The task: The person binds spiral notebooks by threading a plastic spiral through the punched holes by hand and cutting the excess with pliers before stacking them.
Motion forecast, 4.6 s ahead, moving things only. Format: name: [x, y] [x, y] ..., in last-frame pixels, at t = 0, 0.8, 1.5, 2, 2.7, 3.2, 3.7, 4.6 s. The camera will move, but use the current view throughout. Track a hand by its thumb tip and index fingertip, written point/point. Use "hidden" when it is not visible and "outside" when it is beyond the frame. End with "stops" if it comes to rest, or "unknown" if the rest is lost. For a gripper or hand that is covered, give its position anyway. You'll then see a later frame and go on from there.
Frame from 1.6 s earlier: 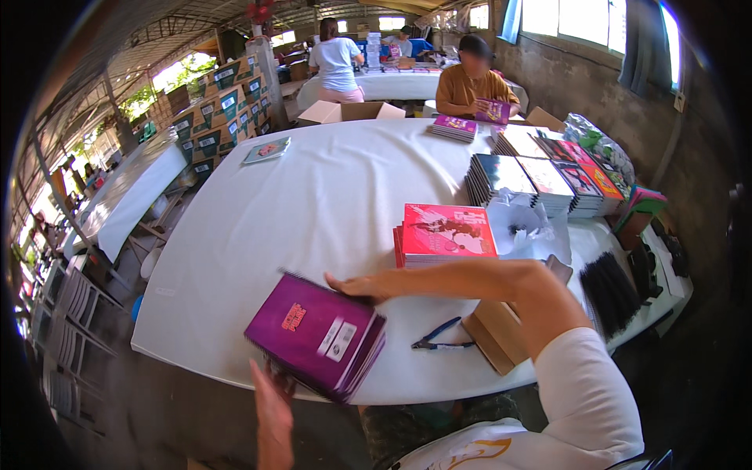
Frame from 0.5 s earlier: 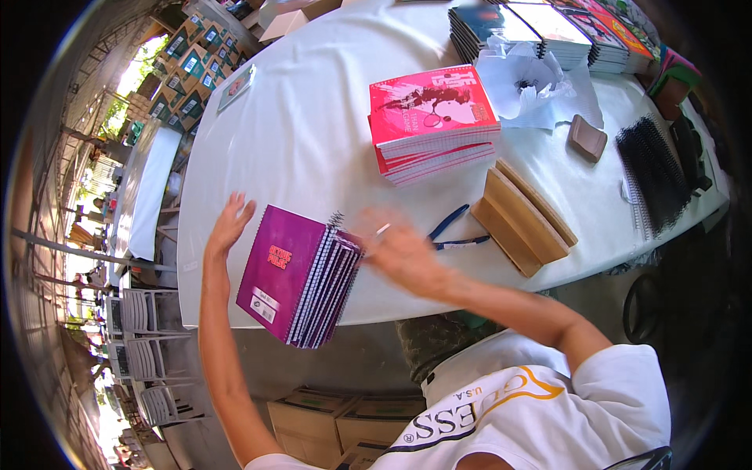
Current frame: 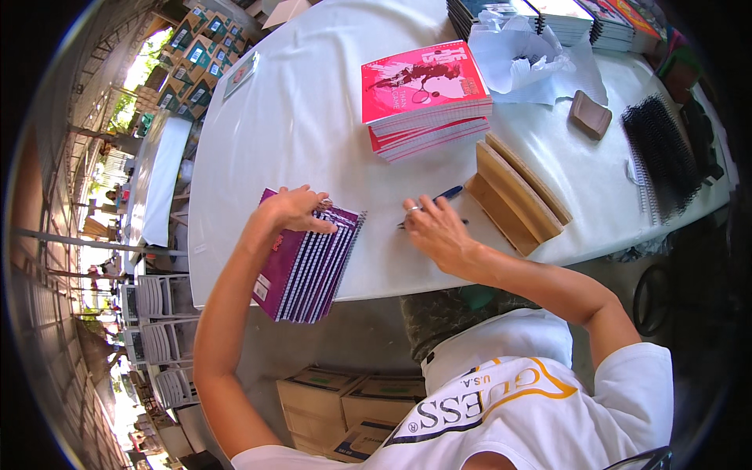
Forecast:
blue-handled cutting pliers: [435, 211] [345, 256] [336, 253] [342, 254] [344, 256] [345, 262] [352, 265] [363, 264]
left hand: [333, 234]/[325, 205] [325, 217]/[351, 192] [324, 218]/[352, 191] [321, 219]/[352, 190] [327, 220]/[353, 189] [330, 222]/[358, 191] [334, 226]/[359, 197] [339, 229]/[361, 205]
right hand: [433, 239]/[420, 219] [347, 226]/[330, 276] [338, 225]/[329, 278] [345, 221]/[329, 275] [348, 224]/[333, 276] [350, 229]/[339, 280] [355, 234]/[342, 283] [362, 233]/[354, 281]

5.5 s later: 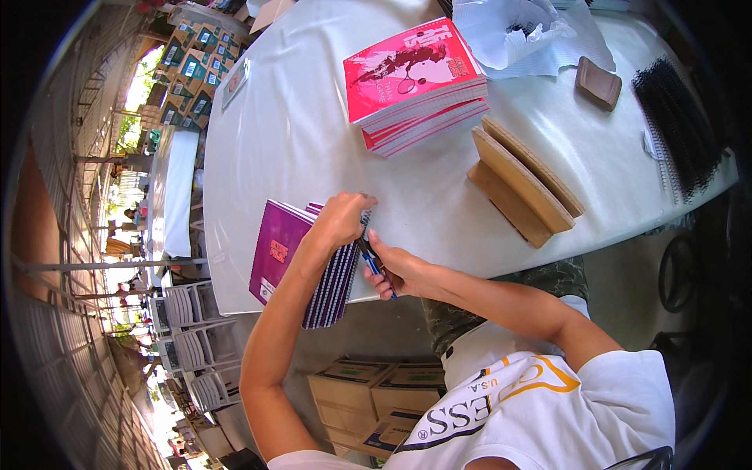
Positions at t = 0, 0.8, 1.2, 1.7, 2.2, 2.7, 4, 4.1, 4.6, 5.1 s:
blue-handled cutting pliers: [372, 261] [374, 254] [376, 254] [429, 274] [513, 272] [496, 282] [476, 340] [483, 327] [522, 300] [307, 191]
bunch of black spiral offcuts: hidden hidden hidden [381, 208] [384, 169] hidden hidden hidden hidden hidden
left hand: [355, 222]/[373, 197] [352, 220]/[364, 183] [354, 216]/[364, 177] [387, 213]/[387, 173] [382, 162]/[354, 132] [443, 62]/[413, 12] [433, 203]/[458, 185] [432, 191]/[457, 174] [414, 226]/[425, 201] [344, 288]/[342, 271]
right hand: [372, 228]/[363, 275] [371, 222]/[367, 266] [377, 220]/[367, 264] [418, 244]/[431, 288] [511, 257]/[517, 296] [492, 282]/[500, 296] [489, 344]/[470, 347] [497, 334]/[471, 328] [521, 333]/[515, 290] [337, 197]/[310, 202]

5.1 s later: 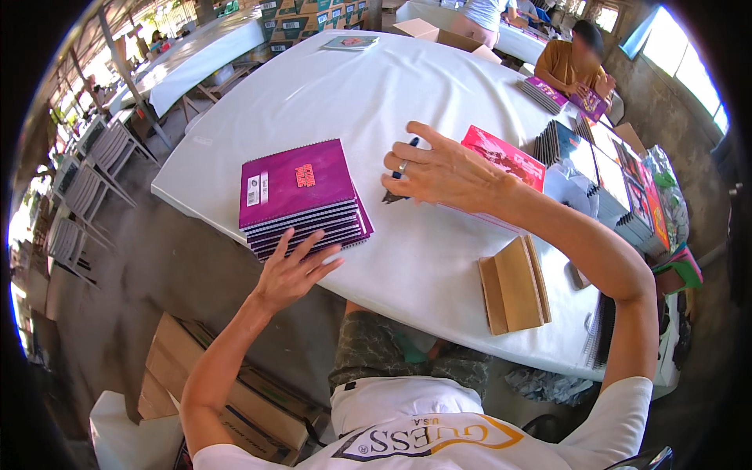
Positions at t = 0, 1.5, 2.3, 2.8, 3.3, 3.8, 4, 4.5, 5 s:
blue-handled cutting pliers: [401, 172] [359, 189] [355, 192] [356, 192] [362, 212] [364, 204] [364, 219] [369, 226] [359, 206]
left hand: [319, 263]/[335, 248] [340, 218]/[333, 183] [341, 223]/[334, 177] [340, 226]/[334, 176] [336, 229]/[331, 176] unknown
right hand: [413, 196]/[396, 180] [386, 192]/[369, 190] [381, 195]/[361, 193] [381, 198]/[363, 192] [386, 212]/[385, 206] [389, 208]/[371, 204] [397, 218]/[392, 207] [401, 233]/[403, 228] [381, 206]/[362, 209]

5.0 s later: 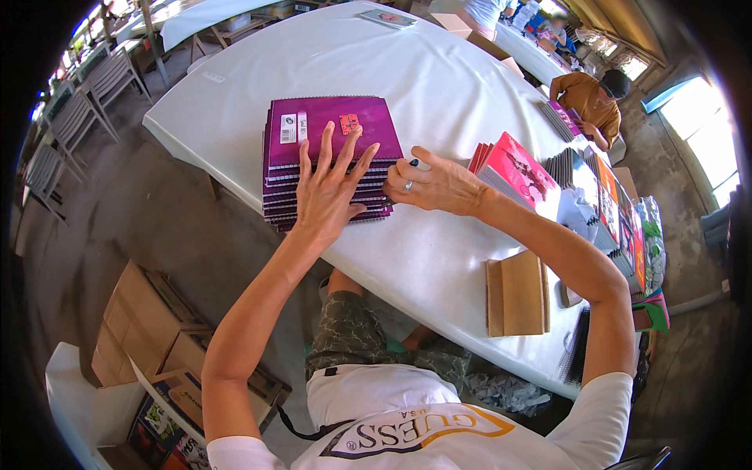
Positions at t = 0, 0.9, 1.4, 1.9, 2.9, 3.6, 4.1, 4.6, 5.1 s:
stack of purple spiral notebooks: [330, 157] [329, 158] [329, 158] [329, 157] [335, 155] [324, 159] [334, 126] [296, 69] [281, 43]
blue-handled cutting pliers: [402, 180] [402, 185] [401, 188] [411, 198] [445, 234] [450, 244] [450, 244] [450, 244] hidden
left hand: [358, 209]/[378, 146] [357, 216]/[375, 154] [357, 221]/[377, 161] [355, 222]/[375, 161] [369, 260]/[337, 209] [288, 202]/[307, 215] [283, 112]/[299, 135] [286, 46]/[292, 70] [281, 22]/[276, 39]
right hand: [412, 186]/[393, 184] [409, 197]/[398, 191] [409, 199]/[398, 194] [423, 215]/[418, 207] [444, 246]/[449, 213] [308, 128]/[344, 140] [388, 111]/[363, 148] [343, 71]/[312, 88] [311, 46]/[298, 61]

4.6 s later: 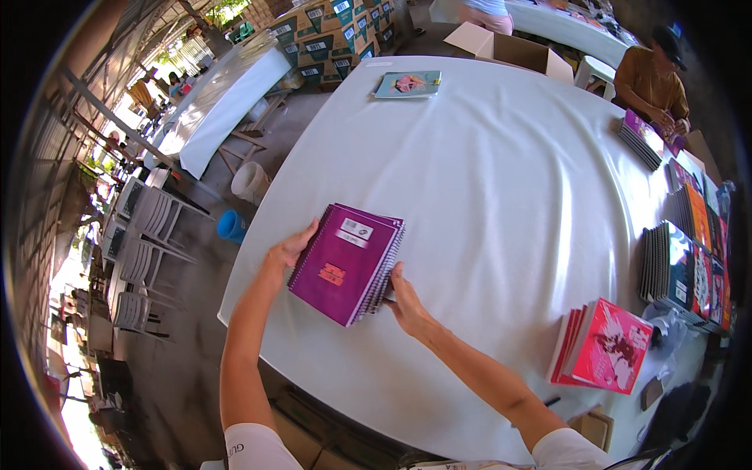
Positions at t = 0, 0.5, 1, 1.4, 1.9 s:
stack of purple spiral notebooks: [345, 263] [310, 200] [306, 196] [307, 193] [312, 178]
left hand: [317, 217]/[340, 233] [293, 162]/[302, 178] [266, 233]/[274, 224] [280, 220]/[285, 208] [278, 199]/[287, 185]
right hand: [400, 259]/[374, 270] [346, 200]/[341, 208] [352, 160]/[347, 165] [351, 163]/[348, 170] [363, 154]/[357, 158]

